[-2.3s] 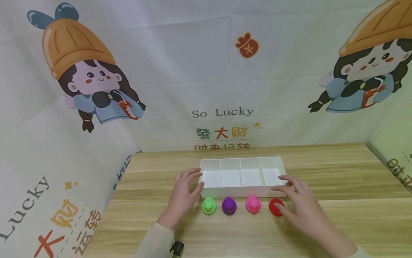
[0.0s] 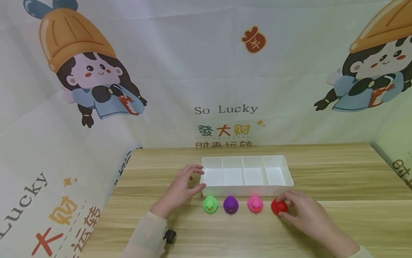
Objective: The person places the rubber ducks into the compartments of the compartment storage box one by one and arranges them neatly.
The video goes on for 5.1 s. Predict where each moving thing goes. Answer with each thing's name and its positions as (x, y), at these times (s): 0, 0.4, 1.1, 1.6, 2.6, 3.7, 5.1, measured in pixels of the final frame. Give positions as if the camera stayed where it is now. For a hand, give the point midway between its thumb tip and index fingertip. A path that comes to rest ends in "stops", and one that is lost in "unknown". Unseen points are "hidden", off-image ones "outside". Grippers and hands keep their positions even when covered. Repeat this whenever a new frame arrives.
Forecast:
red rubber duck: (279, 206) (276, 206) (271, 203) (266, 200) (249, 196) (237, 191) (222, 180)
right hand: (268, 203) (264, 202) (259, 200) (255, 197) (240, 193) (229, 188) (214, 179)

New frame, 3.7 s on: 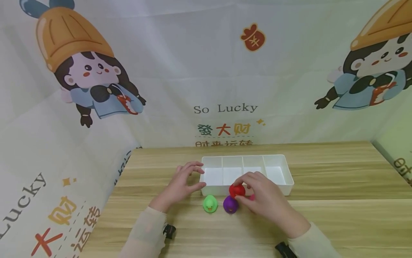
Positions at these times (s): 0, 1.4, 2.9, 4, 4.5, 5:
red rubber duck: (237, 191) (221, 179) (214, 175) stops
right hand: (229, 187) (213, 178) (206, 172) stops

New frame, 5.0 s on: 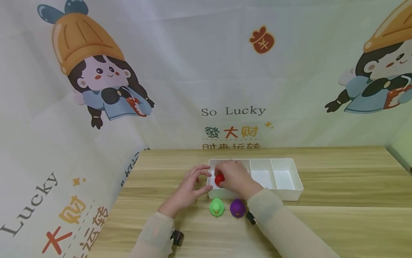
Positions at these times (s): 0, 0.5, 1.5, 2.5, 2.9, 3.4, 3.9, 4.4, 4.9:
right hand: (212, 176) (213, 176) (237, 183) (253, 193) (252, 197) (251, 202) (254, 207) (254, 206) (255, 203)

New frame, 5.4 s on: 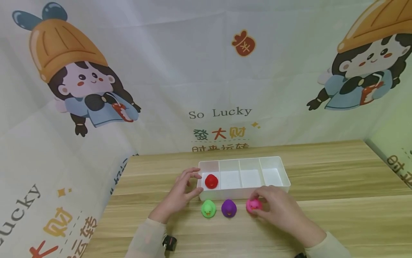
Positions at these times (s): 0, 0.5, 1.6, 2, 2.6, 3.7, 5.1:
pink rubber duck: (254, 206) (251, 204) (245, 197) (240, 194) (237, 190) (232, 183) (230, 177)
right hand: (242, 202) (239, 199) (234, 193) (229, 191) (227, 187) (223, 179) (220, 174)

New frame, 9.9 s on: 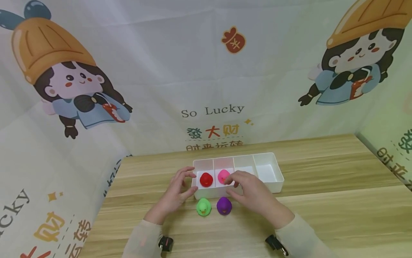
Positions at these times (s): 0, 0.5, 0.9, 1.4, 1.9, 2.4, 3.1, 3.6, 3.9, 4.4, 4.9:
purple rubber duck: (224, 206) (224, 206) (224, 206) (224, 206) (224, 206) (224, 206) (224, 206) (225, 205) (224, 201) (226, 195) (229, 188)
right hand: (219, 184) (218, 188) (217, 193) (216, 201) (217, 203) (216, 203) (216, 203) (216, 202) (217, 198) (219, 193) (222, 185)

